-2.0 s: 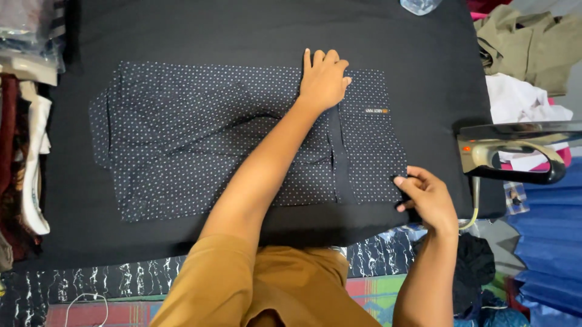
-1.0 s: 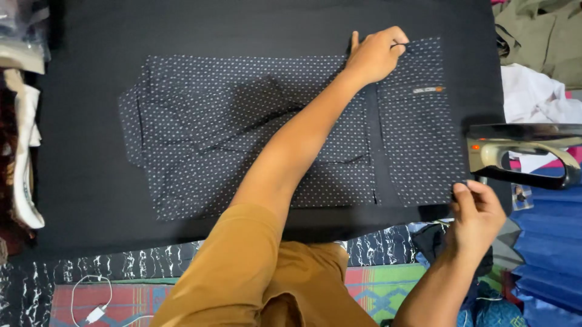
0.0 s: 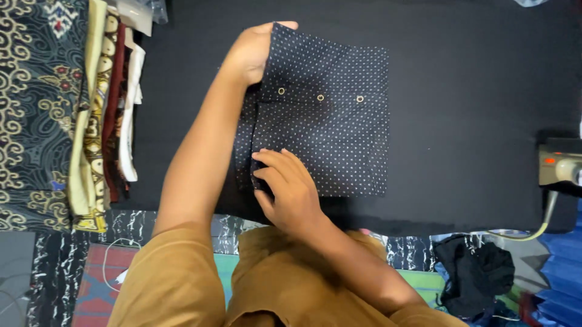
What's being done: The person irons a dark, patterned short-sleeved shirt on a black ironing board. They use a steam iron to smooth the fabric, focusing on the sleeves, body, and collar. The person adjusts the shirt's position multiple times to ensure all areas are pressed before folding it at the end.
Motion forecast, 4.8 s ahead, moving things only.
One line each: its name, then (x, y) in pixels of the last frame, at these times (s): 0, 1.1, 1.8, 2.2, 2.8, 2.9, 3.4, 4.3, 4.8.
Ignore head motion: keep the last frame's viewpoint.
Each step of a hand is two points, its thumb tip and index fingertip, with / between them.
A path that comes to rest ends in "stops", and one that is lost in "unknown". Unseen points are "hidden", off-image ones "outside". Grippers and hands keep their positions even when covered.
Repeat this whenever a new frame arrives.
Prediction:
navy dotted shirt: (318, 120) (313, 104) (337, 112) (327, 122) (333, 114) (339, 115) (382, 120) (378, 116) (364, 113)
left hand: (293, 36)/(298, 25) (253, 32)/(258, 24) (339, 36)/(338, 19) (380, 51)/(374, 48) (380, 46)/(369, 48) (382, 45)/(371, 46) (426, 41)/(419, 36) (364, 177)/(352, 120) (362, 201)/(355, 144)
right hand: (264, 185)/(260, 179) (260, 182)/(249, 173) (379, 207)/(396, 196) (376, 208)/(388, 186) (381, 206)/(371, 187) (383, 206)/(372, 188) (456, 203)/(435, 187) (387, 151)/(413, 114) (394, 169)/(420, 130)

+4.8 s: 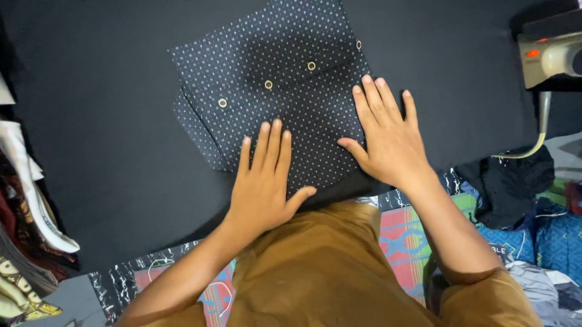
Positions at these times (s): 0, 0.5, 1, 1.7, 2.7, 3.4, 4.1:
navy dotted shirt: (277, 100) (302, 120) stops
corded clothes iron: (553, 55) (553, 55) (553, 55) outside (430, 122) (431, 138) (391, 139)
left hand: (315, 188)/(286, 131) (318, 205)/(312, 165) (337, 215)/(338, 171) (350, 200)/(356, 156) (363, 126)/(339, 70) (350, 204)/(341, 152) (328, 230)/(333, 192)
right hand: (340, 140)/(356, 87) (367, 135)/(385, 90) (544, 127)/outside outside (413, 89)/(448, 95) (400, 121)/(443, 117) (346, 145)/(384, 141)

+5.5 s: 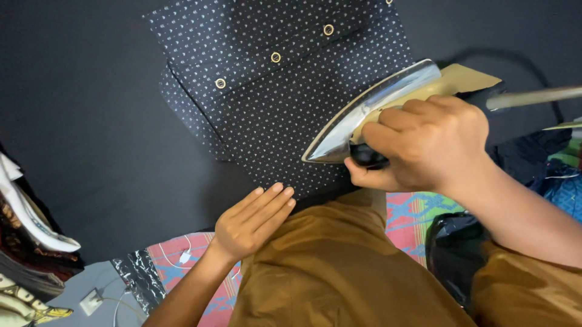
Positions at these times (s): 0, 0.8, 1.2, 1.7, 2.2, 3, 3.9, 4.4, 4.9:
corded clothes iron: (391, 116) (371, 109) (359, 100) (436, 74) (453, 83) outside outside outside outside
left hand: (278, 217)/(294, 201) (280, 211)/(284, 209) (288, 186)/(284, 172) (289, 175)/(281, 151) (287, 174)/(278, 149) (316, 40)/outside (316, 49)/outside outside outside
right hand: (349, 148)/(386, 144) (313, 122)/(359, 128) (297, 115)/(338, 108) (372, 80)/(430, 75) (399, 91)/(453, 93) outside outside outside unknown

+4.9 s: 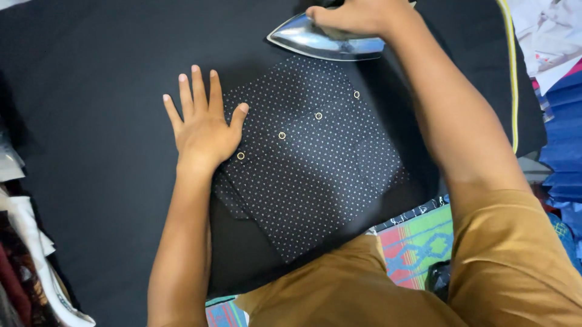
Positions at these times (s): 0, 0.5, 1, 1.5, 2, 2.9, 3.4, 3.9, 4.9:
corded clothes iron: (332, 59) (325, 71) (321, 79) (324, 73) (302, 84) (264, 88) (267, 81) (300, 63) (409, 41)
left hand: (244, 104)/(211, 73) (240, 105)/(213, 72) (237, 107)/(209, 72) (217, 104)/(195, 67) (182, 98)/(171, 64) (186, 98)/(172, 59) (207, 116)/(176, 65) (203, 114)/(176, 63) (201, 109)/(178, 67)

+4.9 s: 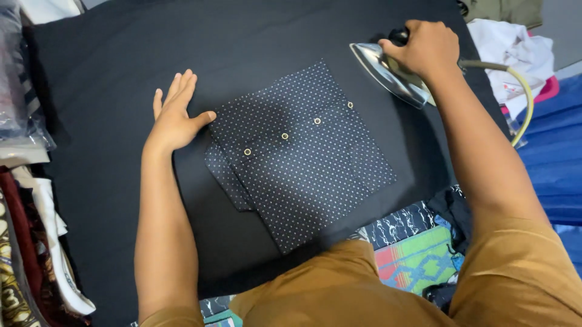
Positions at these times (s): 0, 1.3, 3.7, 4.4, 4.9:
navy dotted shirt: (298, 153) (298, 153) (322, 11) (292, 110) (296, 110)
corded clothes iron: (400, 68) (524, 88) (491, 76) stops
left hand: (212, 114)/(194, 75) (221, 104)/(198, 71) (204, 28)/(213, 33) (255, 192)/(261, 184) (318, 159)/(301, 125)
right hand: (383, 43)/(408, 46) (561, 98)/(538, 102) (426, 48)/(418, 42) (387, 148)/(376, 145) (350, 140)/(364, 106)

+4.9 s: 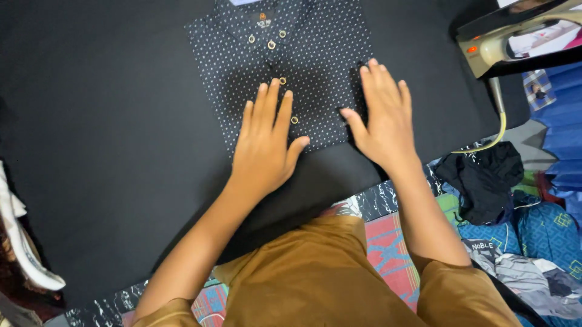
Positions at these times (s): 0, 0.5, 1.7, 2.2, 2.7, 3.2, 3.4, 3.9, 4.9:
corded clothes iron: (520, 38) (520, 38) (425, 67) (383, 110) (362, 70) (354, 58) (353, 56) (347, 41) (346, 33)
left hand: (306, 135)/(286, 94) (313, 145)/(297, 103) (310, 143)/(293, 100) (309, 143)/(286, 100) (289, 20)/(271, 10) outside/(281, 13) stops
right hand: (345, 111)/(363, 70) (337, 116)/(359, 76) (424, 48)/(445, 49) (356, 102)/(383, 90) (339, 34)/(373, 38) (331, 20)/(364, 29) (333, 19)/(366, 28) (328, 7)/(363, 11) outside/(362, 2)

